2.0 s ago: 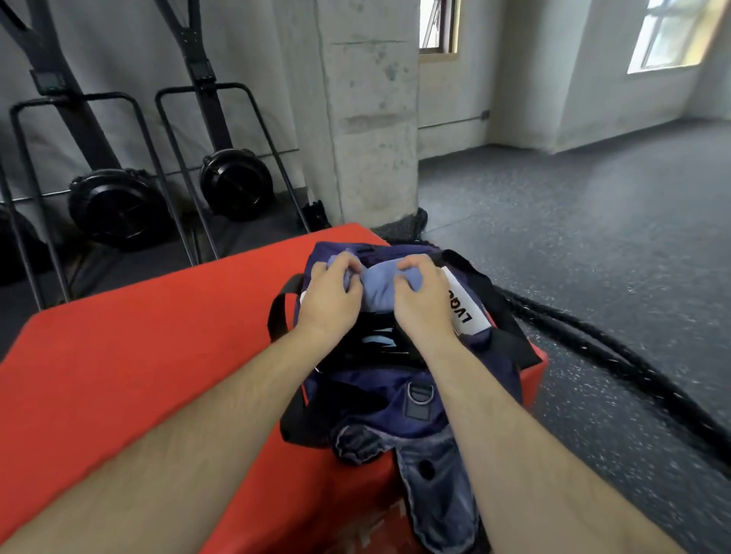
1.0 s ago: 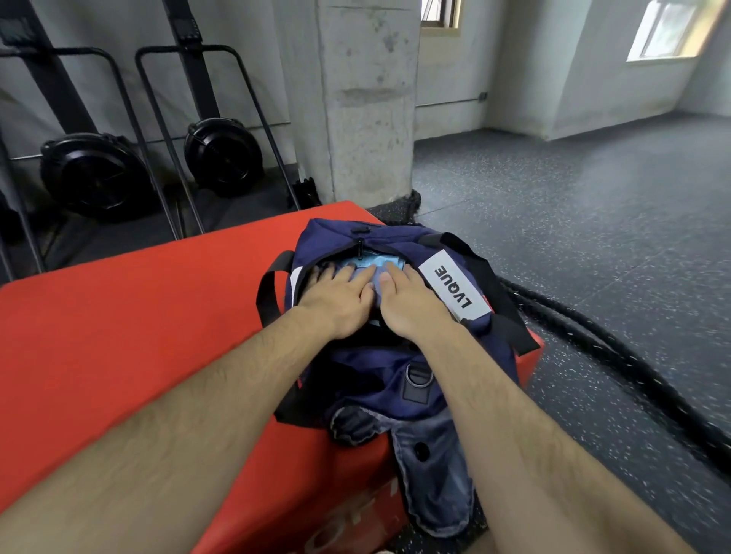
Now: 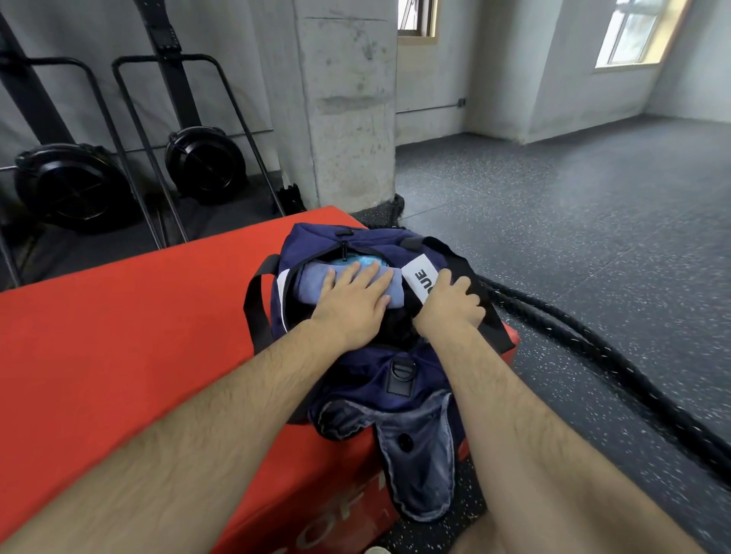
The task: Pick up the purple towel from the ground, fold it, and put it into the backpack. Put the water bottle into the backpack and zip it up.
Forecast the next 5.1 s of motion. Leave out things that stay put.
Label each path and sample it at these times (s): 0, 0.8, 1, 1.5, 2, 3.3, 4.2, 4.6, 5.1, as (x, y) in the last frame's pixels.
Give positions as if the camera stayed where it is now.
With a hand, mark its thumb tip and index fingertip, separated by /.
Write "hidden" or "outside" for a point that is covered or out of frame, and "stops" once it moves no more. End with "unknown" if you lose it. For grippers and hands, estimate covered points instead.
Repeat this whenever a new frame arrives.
light purple towel: (346, 283) (63, 326) stops
navy duffel backpack: (380, 337) (370, 334) (361, 330) (319, 323) (120, 356) (66, 383) stops
left hand: (384, 293)/(388, 265) (343, 281)/(338, 257) (284, 310)/(267, 318) (235, 250)/(238, 270) (19, 287)/outside outside outside outside unknown
right hand: (421, 321)/(444, 280) (381, 274)/(406, 258) (378, 267)/(407, 266) (323, 257)/(349, 251) (96, 284)/(149, 269) outside outside outside unknown

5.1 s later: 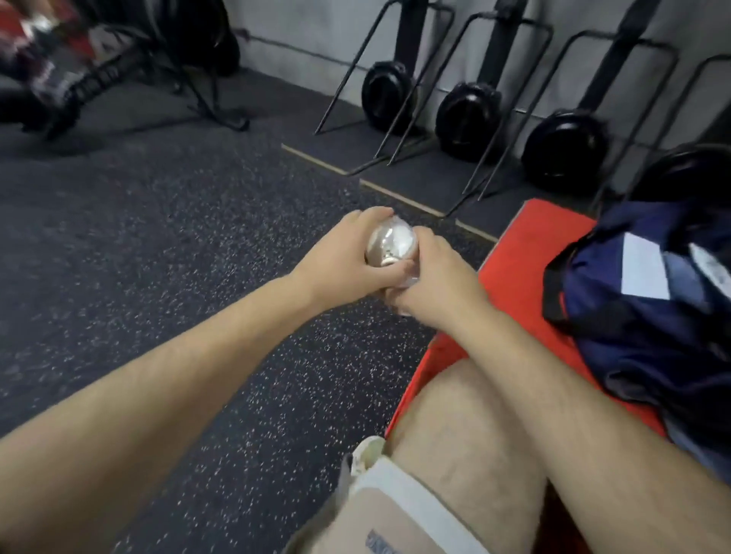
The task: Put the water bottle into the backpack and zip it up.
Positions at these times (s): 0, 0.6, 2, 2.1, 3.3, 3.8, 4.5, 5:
navy duffel backpack: (657, 303) (657, 303) outside outside outside (722, 316) (649, 321) (624, 329)
clear water bottle with white cap: (394, 257) outside outside outside hidden hidden hidden hidden
left hand: (410, 271)/(395, 217) outside outside outside outside outside (689, 208)/(686, 219) (672, 207)/(666, 210)
right hand: (380, 292)/(406, 246) outside (715, 362)/outside (714, 368)/outside (703, 348)/outside outside outside/(726, 204) (690, 202)/(680, 211)

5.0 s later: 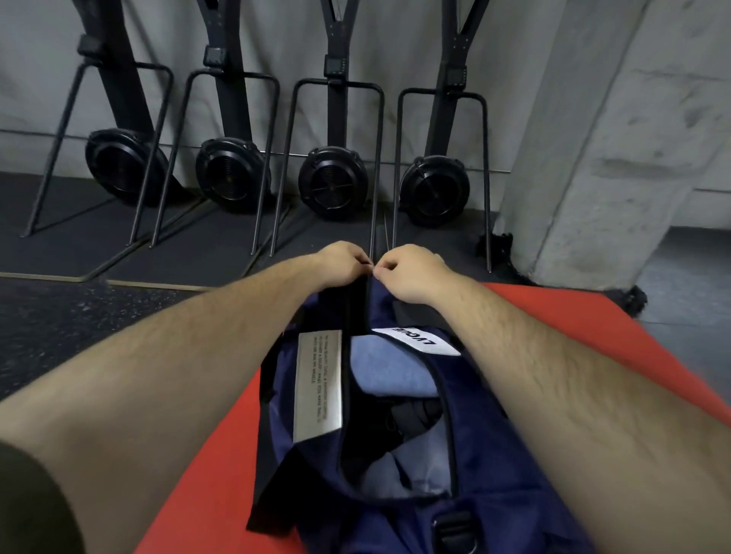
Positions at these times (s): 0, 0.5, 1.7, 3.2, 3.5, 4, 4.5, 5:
navy duffel backpack: (394, 417) (390, 414) (414, 428) (438, 455) (435, 480) (436, 531) (438, 505) (445, 480)
left hand: (372, 268)/(371, 271) (347, 260)/(355, 259) (359, 264)/(378, 250) (402, 302)/(415, 297) (439, 340)/(442, 344) (444, 500)/(435, 483) outside outside
right hand: (377, 267)/(374, 278) (349, 275)/(353, 265) (373, 252)/(377, 253) (488, 373)/(489, 383) (495, 404)/(494, 419) (501, 496)/(500, 483) outside outside

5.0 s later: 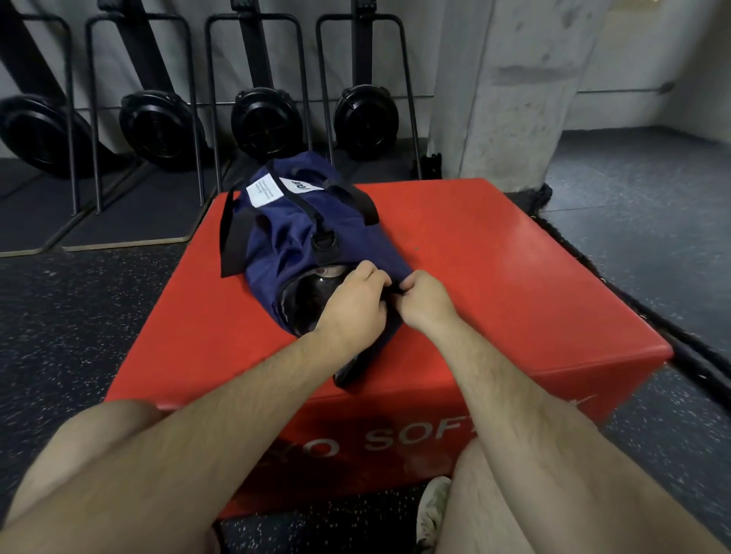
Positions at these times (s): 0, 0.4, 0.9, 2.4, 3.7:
navy duffel backpack: (314, 249) (311, 247) (312, 247) (295, 243) (316, 247)
left hand: (377, 302)/(387, 285) (398, 285)/(398, 275) (392, 275)/(392, 271) (301, 265)/(298, 277) (303, 341)/(303, 350)
right hand: (393, 296)/(401, 297) (408, 281)/(405, 289) (403, 291)/(391, 283) (357, 245)/(346, 246) (336, 297)/(324, 292)

